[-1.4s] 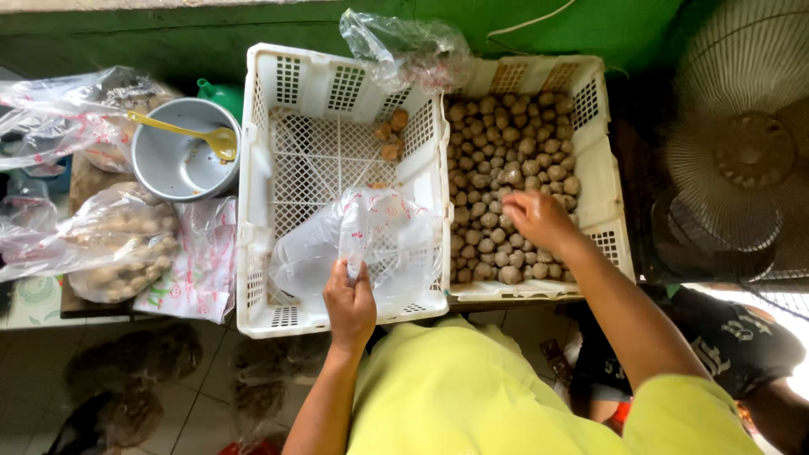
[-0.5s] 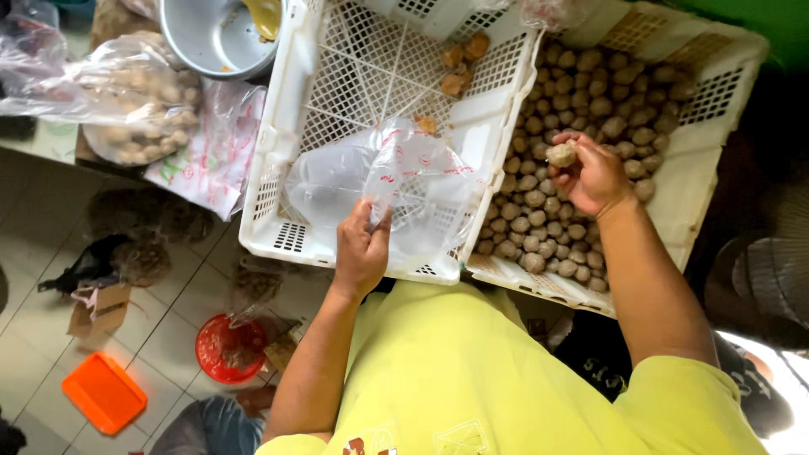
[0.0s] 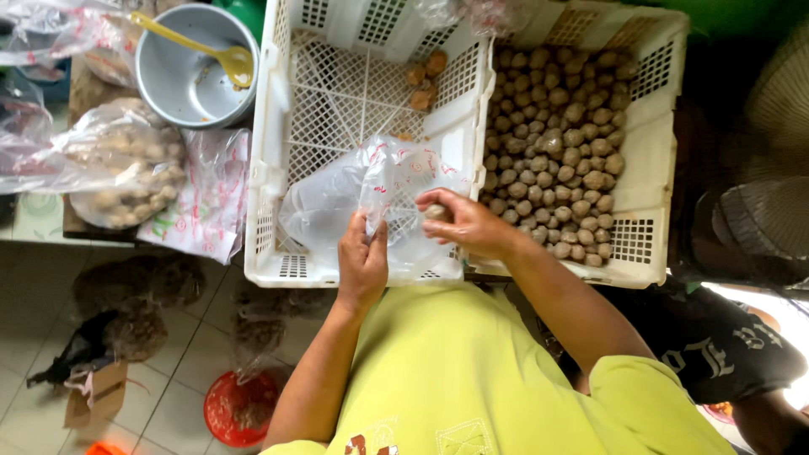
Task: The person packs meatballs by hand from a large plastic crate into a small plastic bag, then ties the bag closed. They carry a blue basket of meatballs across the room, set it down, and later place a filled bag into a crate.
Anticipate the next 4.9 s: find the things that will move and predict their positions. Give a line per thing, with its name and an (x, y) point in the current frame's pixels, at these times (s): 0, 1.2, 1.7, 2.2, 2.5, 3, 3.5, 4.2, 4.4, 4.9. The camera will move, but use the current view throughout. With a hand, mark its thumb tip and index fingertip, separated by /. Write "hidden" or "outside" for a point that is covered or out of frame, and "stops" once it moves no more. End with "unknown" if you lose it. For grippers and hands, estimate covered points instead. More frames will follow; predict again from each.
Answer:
meatball: (436, 212) (410, 206) stops
meatball: hidden hidden (540, 200) (464, 216) (413, 227) stops
meatball: hidden hidden hidden hidden hidden hidden (528, 145) (398, 215) stops
left hand: (384, 223)/(385, 213) (374, 224)/(376, 222) (381, 226)/(383, 222) (377, 233)/(381, 225) (370, 234)/(375, 222) (370, 231)/(373, 223) (379, 229)/(385, 222) (374, 234)/(380, 224) (372, 238)/(376, 229) (364, 239)/(370, 232)
right hand: (428, 225)/(421, 207) (518, 117)/(514, 100) (539, 193)/(532, 190) (482, 223)/(481, 203) (506, 206)/(501, 188) (480, 204)/(482, 182) (515, 145)/(519, 133) (495, 235)/(480, 216) (523, 194)/(526, 176) (515, 265)/(510, 255)

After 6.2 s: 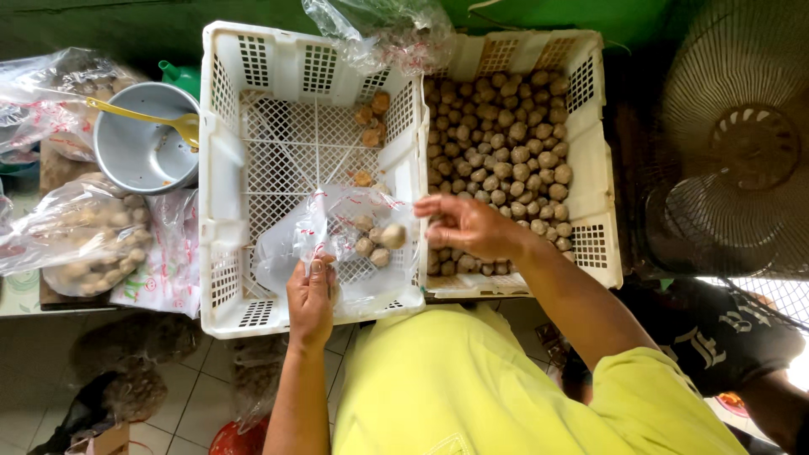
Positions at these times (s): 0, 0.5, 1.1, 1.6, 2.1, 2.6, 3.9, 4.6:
meatball: (393, 235) (373, 271) stops
left hand: (318, 264)/(333, 263) (314, 267)/(329, 265) (305, 264)/(314, 262) (302, 262)/(311, 255) (309, 273)/(321, 268) (303, 280)/(317, 276) (292, 281)/(306, 267) (304, 274)/(320, 274)
right hand: (434, 235)/(422, 210) (503, 144)/(505, 128) (463, 182)/(460, 170) (514, 176)/(516, 154) (463, 211)/(446, 191) (536, 260)/(538, 248) (529, 191)/(531, 188) (391, 256)/(389, 249)

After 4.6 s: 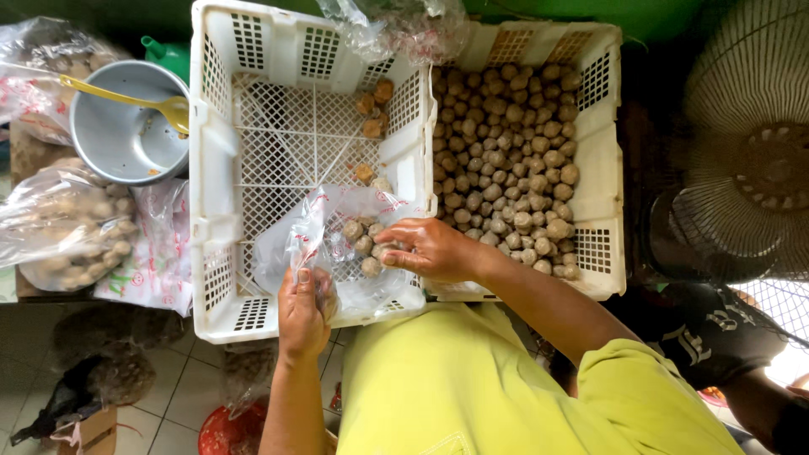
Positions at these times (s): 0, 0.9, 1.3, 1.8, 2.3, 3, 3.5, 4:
meatball: hidden (508, 197) (340, 269) hidden hidden hidden hidden hidden
left hand: (302, 272)/(319, 272) (297, 276)/(314, 267) (296, 275)/(311, 273) (285, 281)/(304, 278) (289, 281)/(307, 280) (297, 273)/(316, 271) stops
right hand: (394, 256)/(391, 247) (526, 168)/(495, 175) (410, 224)/(405, 209) (523, 86)/(541, 69) (494, 182)/(495, 139) (507, 186)/(510, 172) (409, 269)/(401, 230) (540, 173)/(573, 159)

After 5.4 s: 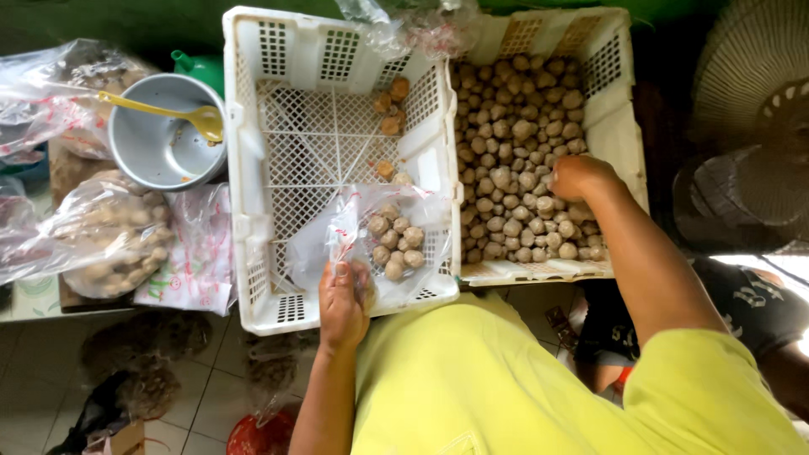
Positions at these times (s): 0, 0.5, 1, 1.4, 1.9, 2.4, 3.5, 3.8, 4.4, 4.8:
left hand: (339, 265)/(355, 263) (343, 262)/(357, 257) (329, 269)/(335, 247) (316, 272)/(327, 253) (322, 271)/(338, 260) (327, 269)/(342, 252) (320, 270)/(337, 269) (314, 271)/(336, 275) (319, 272)/(333, 263) (325, 269)/(341, 262)
right hand: (546, 185)/(553, 174) (507, 163)/(511, 147) (468, 239)/(453, 209) (514, 151)/(503, 141) (448, 234)/(427, 208) (501, 144)/(492, 128) (548, 111)/(559, 81) (531, 126)/(533, 101) (485, 216)/(474, 195) (583, 219)/(562, 204)

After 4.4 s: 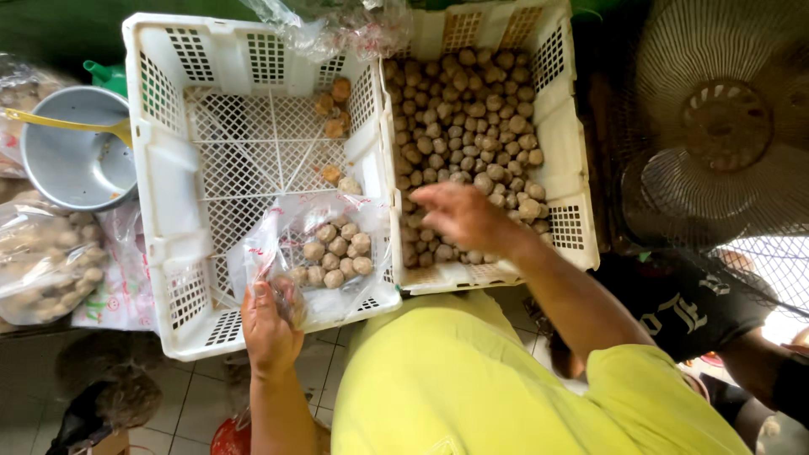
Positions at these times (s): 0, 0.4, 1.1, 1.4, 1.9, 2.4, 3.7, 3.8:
meatball: hidden hidden hidden hidden hidden hidden (504, 159) (461, 201)
left hand: (258, 286)/(275, 275) (263, 283)/(283, 273) (268, 275)/(286, 267) (269, 277)/(285, 274) (267, 283)/(284, 269) (257, 284)/(276, 274) (274, 277)/(291, 272) (276, 274)/(292, 267)
right hand: (429, 219)/(419, 198) (538, 215)/(518, 200) (486, 189)/(478, 177) (457, 201)/(463, 183) (496, 214)/(498, 193) (490, 112)/(499, 77) (482, 171)/(486, 157) (446, 214)/(444, 202)

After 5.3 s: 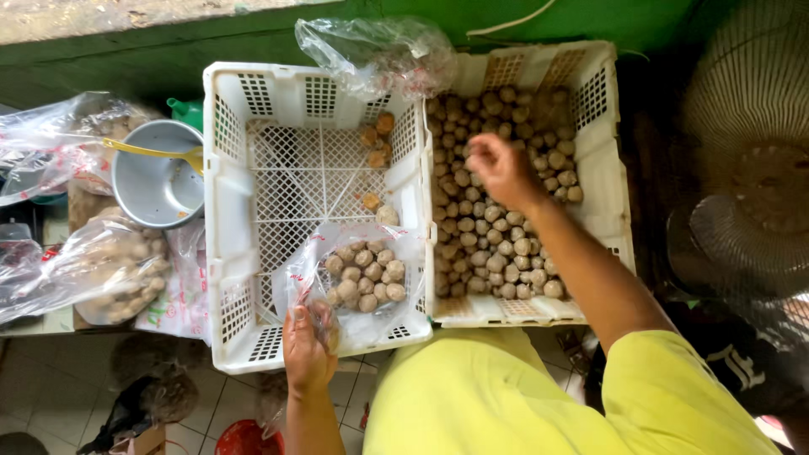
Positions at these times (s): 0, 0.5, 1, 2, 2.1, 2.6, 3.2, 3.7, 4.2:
meatball: hidden hidden hidden (421, 271) (372, 276) hidden hidden hidden hidden
left hand: (298, 308)/(316, 303) (287, 315)/(309, 308) (291, 313)/(313, 313) (314, 303)/(331, 295) (312, 303)/(328, 291) (307, 301)/(323, 290) (315, 294)/(328, 279) (305, 300)/(326, 296) (310, 296)/(326, 286)
right hand: (472, 160)/(470, 148) (454, 148)/(466, 125) (481, 119)/(481, 102) (422, 299)/(403, 260) (412, 279)/(394, 250) (479, 126)/(478, 111) (425, 256)/(411, 227) (478, 154)/(458, 136) (470, 173)/(473, 164)

